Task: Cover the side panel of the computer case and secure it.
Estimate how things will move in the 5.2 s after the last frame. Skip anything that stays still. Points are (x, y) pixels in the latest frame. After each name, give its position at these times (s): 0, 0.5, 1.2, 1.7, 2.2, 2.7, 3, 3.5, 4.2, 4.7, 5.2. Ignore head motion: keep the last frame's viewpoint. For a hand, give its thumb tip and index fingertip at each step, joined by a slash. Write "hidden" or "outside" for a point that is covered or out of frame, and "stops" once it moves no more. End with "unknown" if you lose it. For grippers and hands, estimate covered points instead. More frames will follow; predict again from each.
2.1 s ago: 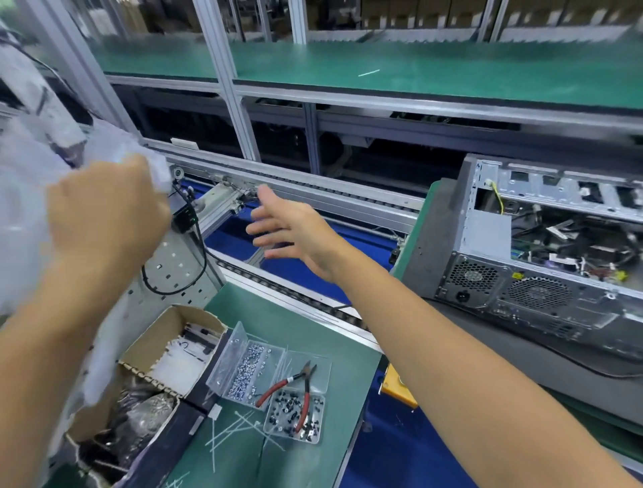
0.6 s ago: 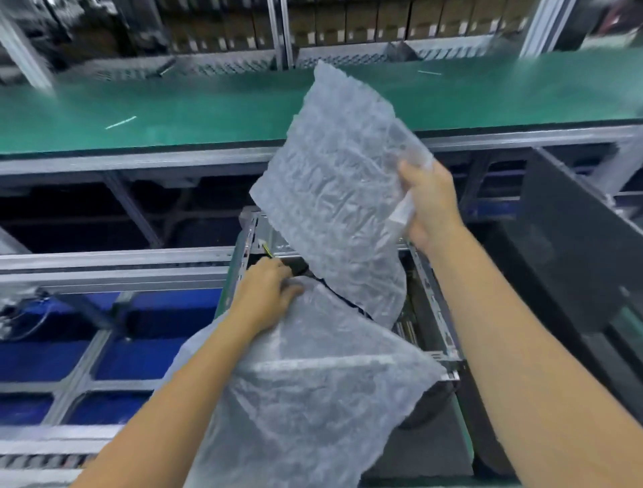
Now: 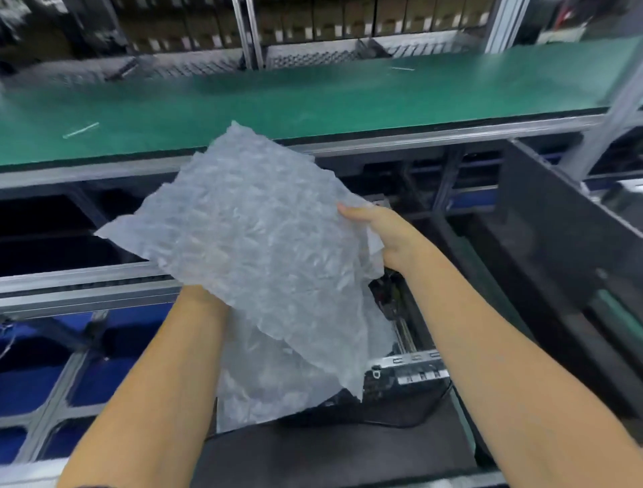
white bubble wrap sheets: (276, 262) (297, 220) (324, 193) (333, 284) (330, 321) (339, 314) (338, 313) (350, 326) (358, 310) stops
dark gray vented side panel: (563, 226) (563, 226) (563, 226) (563, 226) (563, 226) (563, 226) (563, 226) (563, 226) (565, 224) (572, 219) (582, 153)
right hand: (332, 211)/(329, 212) (366, 199)/(378, 181) (364, 185)/(330, 188) (377, 189)/(353, 196) (349, 345)/(324, 264) (367, 332)/(350, 281) (369, 320)/(353, 269) (360, 305)/(357, 288) (569, 223)/(600, 189) (594, 210)/(606, 206) (637, 95)/outside

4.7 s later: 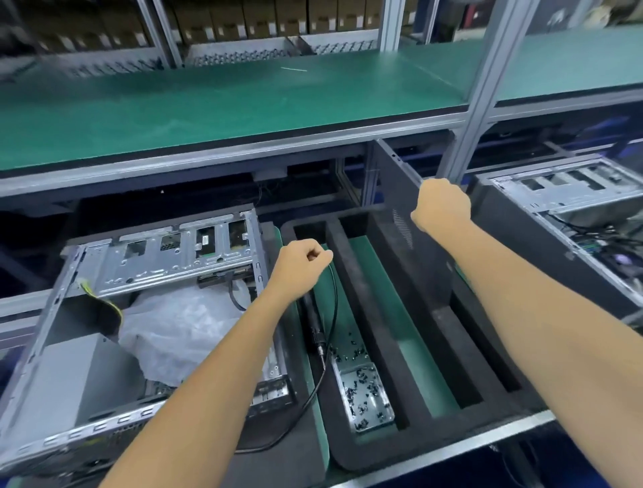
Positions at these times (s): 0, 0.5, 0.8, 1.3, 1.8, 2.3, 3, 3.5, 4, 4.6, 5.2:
dark gray vented side panel: (410, 219) (356, 162) (214, 95) (135, 141) (94, 243) (133, 306) (105, 363) (142, 346) (148, 352) (149, 349) (153, 363)
left hand: (326, 250)/(316, 265) (284, 246)/(278, 260) (210, 227)/(205, 239) (122, 219)/(105, 210) (92, 265)/(86, 256) (103, 311)/(97, 303) (47, 360)/(12, 360) (55, 343)/(36, 344) (54, 356)/(34, 329) (62, 346)/(46, 341) (62, 365)/(41, 344)
right hand: (428, 209)/(433, 205) (395, 102)/(402, 95) (320, 31)/outside (232, 122)/(232, 117) (193, 248)/(203, 255) (176, 364)/(167, 379) (178, 330)/(183, 331) (244, 321)/(273, 312) (216, 331)/(249, 300) (196, 347)/(234, 298) (188, 393)/(235, 337)

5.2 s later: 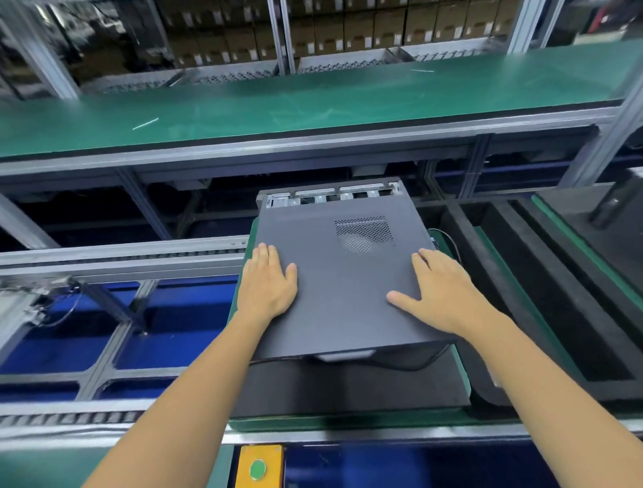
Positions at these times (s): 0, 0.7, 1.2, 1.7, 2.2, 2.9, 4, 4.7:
dark gray vented side panel: (347, 274) (346, 273) (352, 272) (349, 269) (354, 265) (349, 260) (335, 249) (340, 248)
left hand: (289, 262)/(269, 249) (291, 257)/(271, 249) (296, 263)/(274, 258) (295, 258)/(272, 252) (307, 252)/(280, 236) (302, 246)/(277, 234) (288, 237)/(258, 237) (291, 239)/(270, 237)
right hand: (389, 291)/(413, 263) (361, 324)/(354, 340) (370, 326)/(366, 331) (362, 321)/(356, 327) (369, 316)/(363, 318) (359, 306)/(354, 309) (379, 317)/(381, 251) (383, 299)/(404, 274)

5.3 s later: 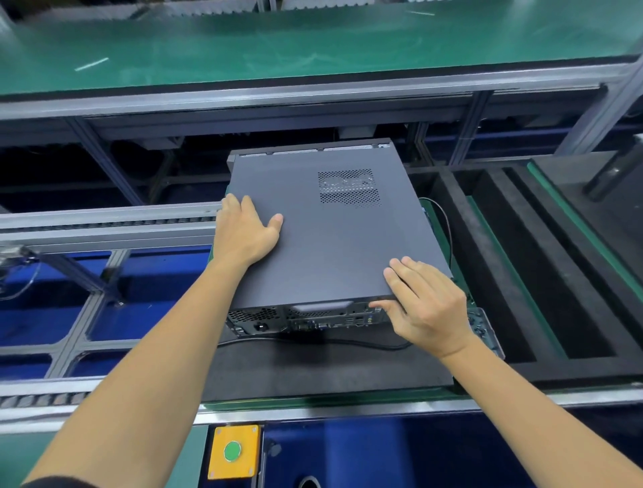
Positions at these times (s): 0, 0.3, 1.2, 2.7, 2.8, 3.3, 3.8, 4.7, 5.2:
left hand: (278, 211)/(253, 213) (282, 215)/(253, 209) (258, 224)/(246, 224) (260, 220)/(245, 219) (261, 220)/(243, 217) (262, 221)/(243, 215) (255, 224)/(241, 221) (262, 212)/(243, 193) (286, 235)/(250, 207)
right hand: (375, 286)/(394, 266) (375, 287)/(393, 268) (383, 308)/(345, 248) (391, 296)/(341, 253) (394, 293)/(342, 250) (394, 296)/(342, 252) (371, 304)/(336, 257) (348, 284)/(335, 242) (369, 286)/(360, 231)

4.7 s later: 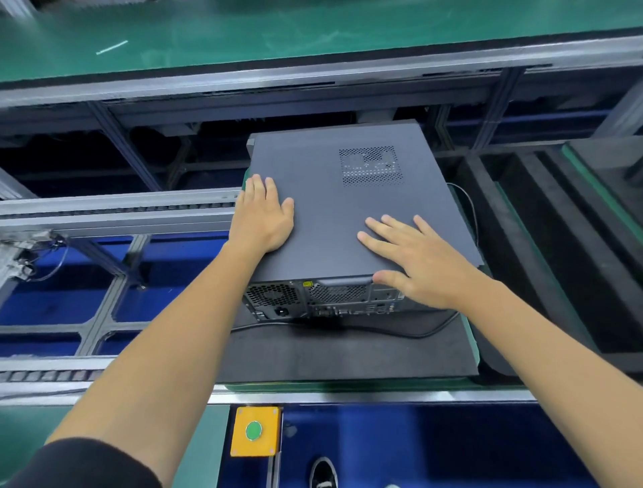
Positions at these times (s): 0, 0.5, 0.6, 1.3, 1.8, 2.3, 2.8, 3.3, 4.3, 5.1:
black electric screwdriver: hidden hidden hidden hidden hidden (452, 229) (452, 229) (452, 229) hidden (610, 175)
left hand: (284, 196)/(264, 176) (309, 220)/(271, 190) (309, 219)/(262, 191) (283, 284)/(252, 221) (260, 279)/(257, 270) (495, 315)/(477, 324) (484, 269)/(489, 266) (484, 263)/(495, 263) (528, 212)/(540, 208) (511, 197)/(525, 210)
right hand: (372, 270)/(360, 227) (394, 272)/(385, 215) (403, 274)/(415, 203) (426, 270)/(445, 213) (518, 258)/(510, 258) (537, 288)/(520, 286) (484, 266)/(472, 268) (494, 262)/(499, 262) unknown

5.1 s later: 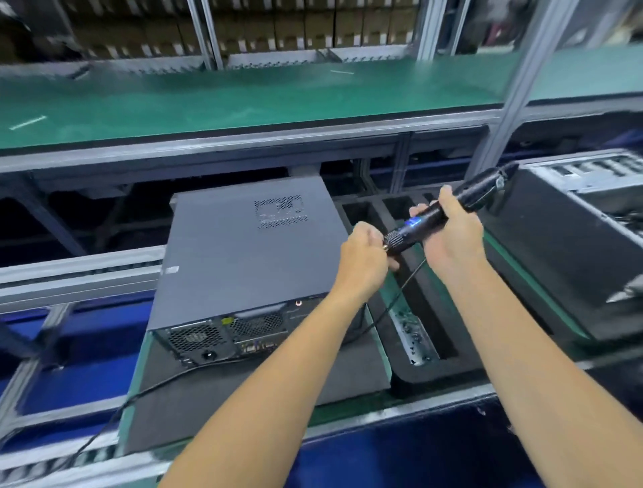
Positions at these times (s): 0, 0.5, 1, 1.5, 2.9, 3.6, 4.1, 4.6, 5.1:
black electric screwdriver: (442, 211) (369, 293) (368, 378) (369, 391) (393, 384) (397, 380) (403, 379) (397, 380) (395, 377)
left hand: (372, 234)/(382, 243) (292, 274)/(295, 291) (285, 325)/(290, 321) (306, 309)/(310, 311) (349, 296)/(358, 297) (356, 294)/(360, 298) (367, 292)/(374, 295) (360, 296)/(366, 308) (360, 295)/(364, 298)
right hand: (439, 188)/(440, 196) (363, 324)/(363, 287) (356, 415)/(365, 397) (363, 418)/(374, 411) (394, 404)/(393, 395) (395, 402)/(393, 388) (405, 397)/(401, 385) (399, 402)/(400, 391) (397, 397)/(402, 390)

